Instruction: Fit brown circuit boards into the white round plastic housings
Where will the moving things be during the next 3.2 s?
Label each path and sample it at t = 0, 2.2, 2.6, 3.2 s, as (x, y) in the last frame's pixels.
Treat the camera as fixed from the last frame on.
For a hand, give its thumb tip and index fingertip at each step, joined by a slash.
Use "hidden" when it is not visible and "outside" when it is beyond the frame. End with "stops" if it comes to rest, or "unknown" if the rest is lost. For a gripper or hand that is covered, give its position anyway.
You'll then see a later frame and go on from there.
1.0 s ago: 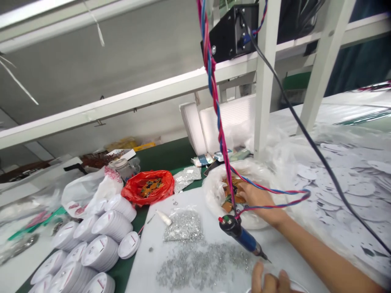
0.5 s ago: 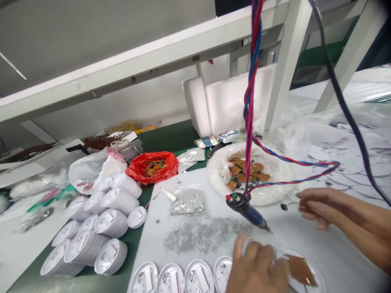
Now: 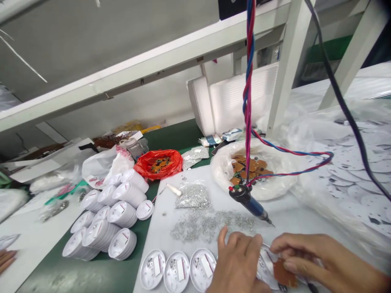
brown circuit board: (284, 273) (267, 261) stops
left hand: (278, 288)/(261, 238) (258, 292)/(246, 247) outside/(238, 241) outside/(238, 254)

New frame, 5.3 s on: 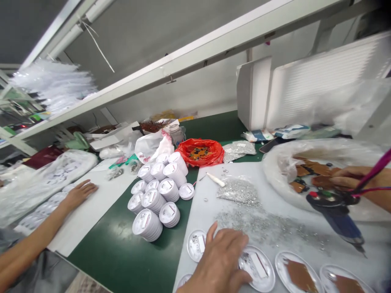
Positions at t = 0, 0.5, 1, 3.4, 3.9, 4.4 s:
left hand: (253, 283)/(250, 244) outside/(254, 240) outside/(257, 247) (268, 288)/(263, 270) (230, 289)/(228, 243) outside/(230, 240)

